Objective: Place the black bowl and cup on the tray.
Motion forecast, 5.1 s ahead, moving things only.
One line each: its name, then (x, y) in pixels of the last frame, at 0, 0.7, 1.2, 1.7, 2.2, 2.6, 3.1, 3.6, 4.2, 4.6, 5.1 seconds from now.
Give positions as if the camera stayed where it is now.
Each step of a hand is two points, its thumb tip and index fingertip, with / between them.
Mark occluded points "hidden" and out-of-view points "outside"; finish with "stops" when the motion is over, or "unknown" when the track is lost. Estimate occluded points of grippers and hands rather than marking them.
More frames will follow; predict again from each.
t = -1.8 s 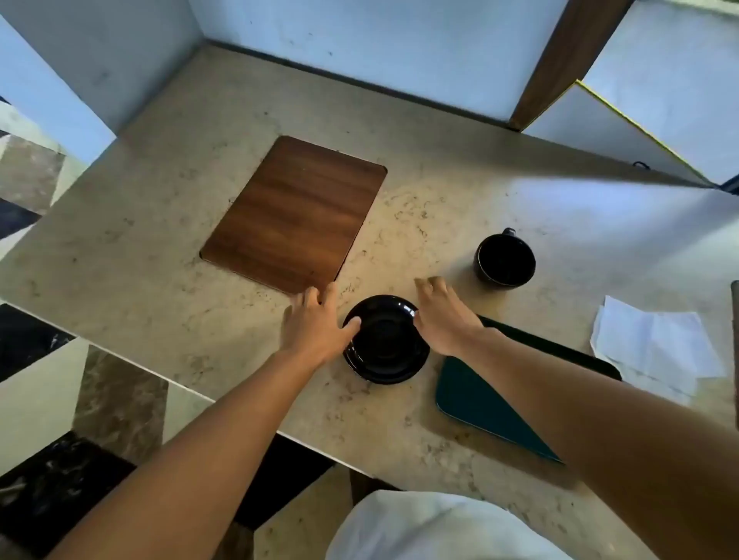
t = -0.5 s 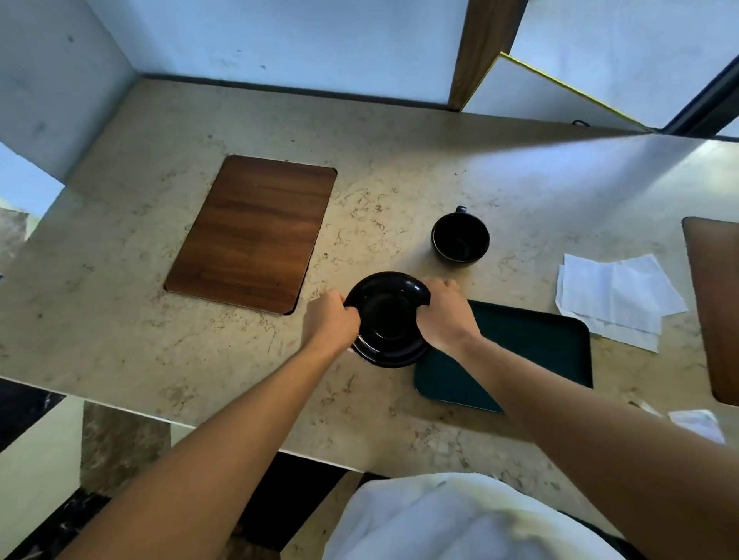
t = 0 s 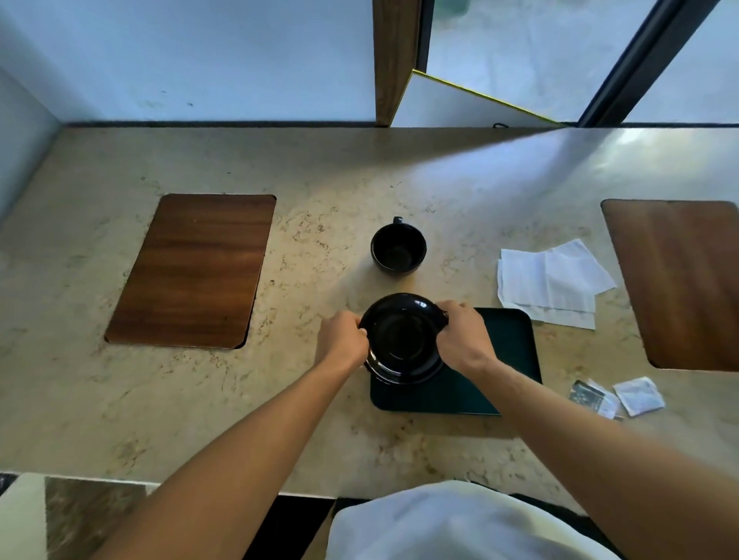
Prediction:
shallow black bowl: (403, 338) (409, 348) (409, 353) (412, 365) stops
black cup: (398, 248) (398, 248) (398, 248) (398, 248) (399, 248) (397, 247) (406, 269) (412, 336) (411, 347) stops
left hand: (356, 331)/(367, 342) (363, 337)/(371, 347) (361, 343)/(367, 354) (363, 283)/(359, 287) (381, 242)/(379, 238) (378, 241)/(380, 239) (379, 258)/(363, 246) (387, 328)/(384, 312) (388, 342)/(380, 329) (386, 341)/(379, 329) (369, 346)/(376, 332)
right hand: (449, 331)/(435, 306) (453, 344)/(444, 315) (451, 343)/(443, 321) (450, 270)/(447, 264) (420, 249)/(416, 240) (423, 251)/(413, 241) (438, 259)/(423, 248) (434, 308)/(410, 298) (428, 315)/(402, 307) (424, 314)/(412, 312) (450, 327)/(426, 326)

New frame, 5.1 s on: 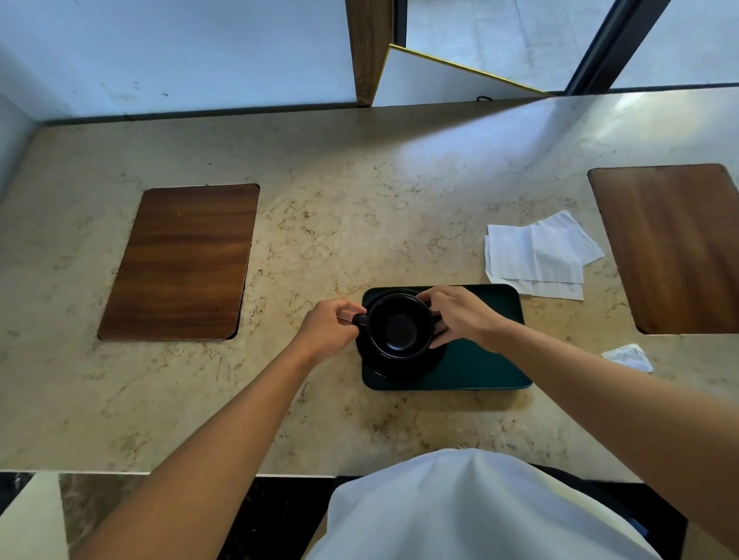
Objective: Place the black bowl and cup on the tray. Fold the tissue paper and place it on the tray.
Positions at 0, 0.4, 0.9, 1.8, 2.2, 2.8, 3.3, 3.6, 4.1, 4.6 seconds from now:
left hand: (358, 329)/(365, 315) (366, 329)/(365, 318) (363, 288)/(375, 274) (504, 244)/(496, 238) (494, 253)/(483, 242) (523, 230)/(536, 228) (528, 233)/(529, 233) (529, 226)/(531, 227) (540, 216)/(539, 217) (499, 242)/(496, 244)
right hand: (437, 306)/(414, 306) (436, 312)/(415, 307) (469, 287)/(458, 283) (576, 257)/(583, 256) (569, 251)/(582, 253) (533, 267)/(544, 277) (536, 272)/(542, 281) (543, 266)/(551, 272) (548, 264)/(564, 234) (537, 254)/(538, 252)

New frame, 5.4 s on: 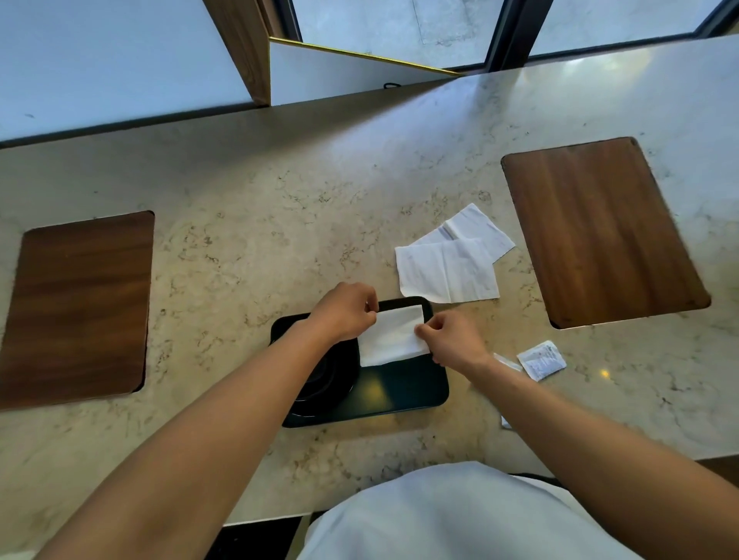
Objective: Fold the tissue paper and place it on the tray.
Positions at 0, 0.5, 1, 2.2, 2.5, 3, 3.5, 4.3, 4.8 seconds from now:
white tissue paper: (447, 271) (447, 271) (447, 271) (429, 254) (431, 262) (431, 265) (426, 267) (410, 282) (378, 309)
left hand: (370, 310)/(374, 310) (377, 304)/(357, 302) (397, 270)/(393, 252) (389, 236)/(394, 230) (401, 245)/(396, 236) (400, 265)/(403, 247) (403, 245)/(413, 226) (380, 265)/(387, 265) (355, 282)/(357, 284)
right hand: (418, 323)/(421, 335) (422, 322)/(431, 344) (468, 289)/(491, 283) (415, 282)/(431, 264) (452, 285)/(459, 281) (444, 291)/(448, 300) (437, 282)/(443, 282) (417, 289)/(425, 257) (397, 294)/(404, 295)

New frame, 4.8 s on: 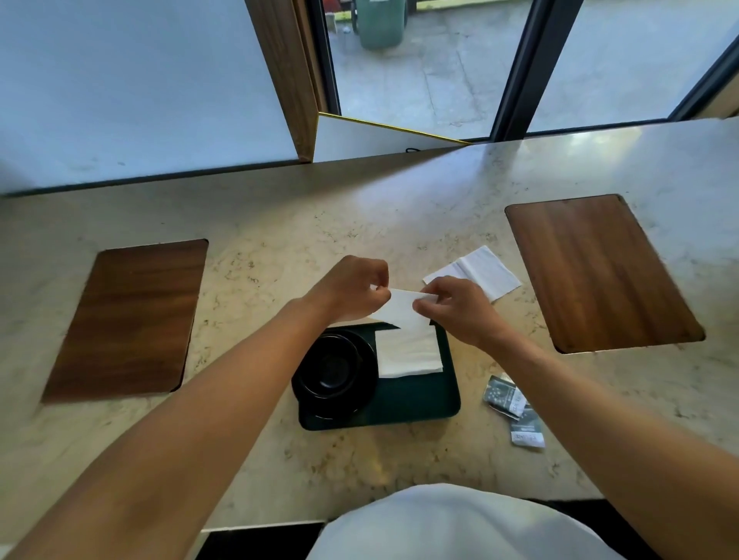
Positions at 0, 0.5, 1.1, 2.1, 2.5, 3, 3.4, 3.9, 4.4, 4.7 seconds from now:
white tissue paper: (401, 308) (412, 331) (410, 352) stops
white tissue paper: (476, 272) (476, 272) (476, 272) (476, 272) (476, 272) (475, 280) (468, 282) (455, 286) (460, 294) (458, 298)
left hand: (381, 290)/(382, 292) (388, 314)/(391, 314) (389, 327)/(393, 329) (401, 321)/(393, 308) (431, 287)/(436, 274) (445, 277)/(441, 274) (442, 278)/(444, 272) (426, 257)/(429, 258) (454, 269)/(466, 263) (456, 271)/(459, 268)
right hand: (415, 302)/(422, 304) (428, 307)/(430, 310) (429, 327)/(436, 334) (438, 317)/(450, 317) (497, 292)/(507, 292) (498, 283)/(511, 281) (485, 281)/(489, 279) (482, 292)/(485, 284) (477, 294)/(483, 295) (474, 294)/(480, 296)

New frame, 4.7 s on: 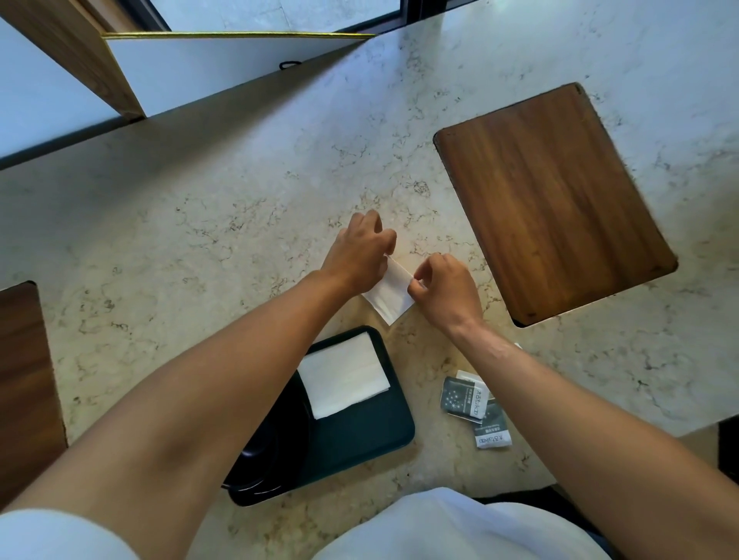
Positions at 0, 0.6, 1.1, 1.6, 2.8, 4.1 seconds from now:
white tissue paper: (390, 290) (366, 277) (331, 323) (340, 370) (342, 373) (343, 376)
left hand: (383, 251)/(386, 245) (333, 268)/(330, 265) (297, 326)/(296, 312) (301, 360)/(308, 350) (308, 358)/(311, 357) (303, 351)/(295, 336)
right hand: (411, 277)/(418, 278) (372, 280)/(383, 273) (355, 309)/(353, 313) (364, 357)/(369, 358) (371, 361)/(376, 360) (381, 359)/(392, 341)

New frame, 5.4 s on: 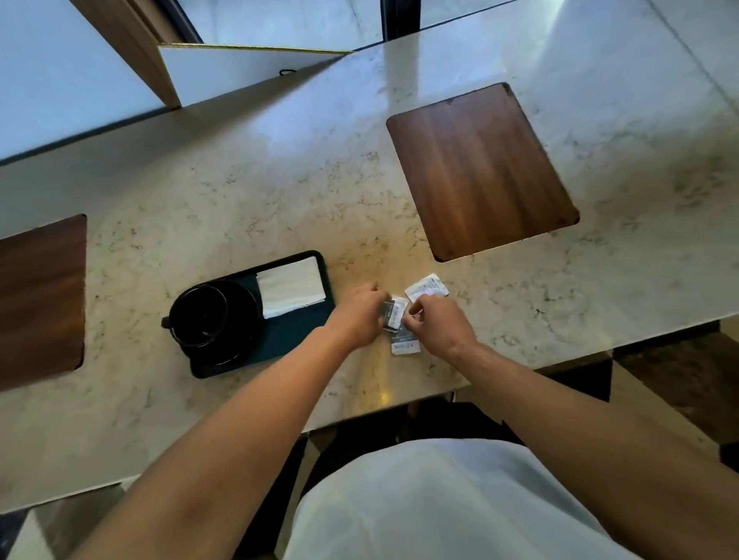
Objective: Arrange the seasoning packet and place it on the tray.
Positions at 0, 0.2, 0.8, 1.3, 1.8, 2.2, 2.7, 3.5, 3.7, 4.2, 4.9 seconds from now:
gray and white seasoning packet: (393, 313) (395, 313) (382, 303) (364, 313) (357, 331) (359, 334) (363, 329) (363, 321) (361, 323) hidden hidden
gray and white seasoning packet: (404, 339) (404, 339) (404, 339) (404, 339) (403, 338) (405, 347) (409, 347) (380, 309) (372, 310) (352, 321) (346, 317)
left hand: (384, 314)/(387, 299) (383, 316)/(386, 300) (384, 308)/(377, 302) (367, 314)/(374, 313) (355, 327)/(366, 329) (358, 328)/(367, 332) (363, 324)/(371, 327) (359, 327)/(373, 319) (365, 319)/(375, 315) (353, 324)/(361, 320) (343, 318)/(354, 314)
right hand: (405, 316)/(413, 317) (397, 317)/(406, 322) (394, 296)/(397, 298) (401, 300)/(400, 300) (402, 343)/(405, 312) (405, 347)/(414, 328) (416, 337)/(412, 327) (386, 317)/(402, 308) (376, 319)/(394, 314) (392, 311)/(396, 299) (399, 288)/(397, 288)

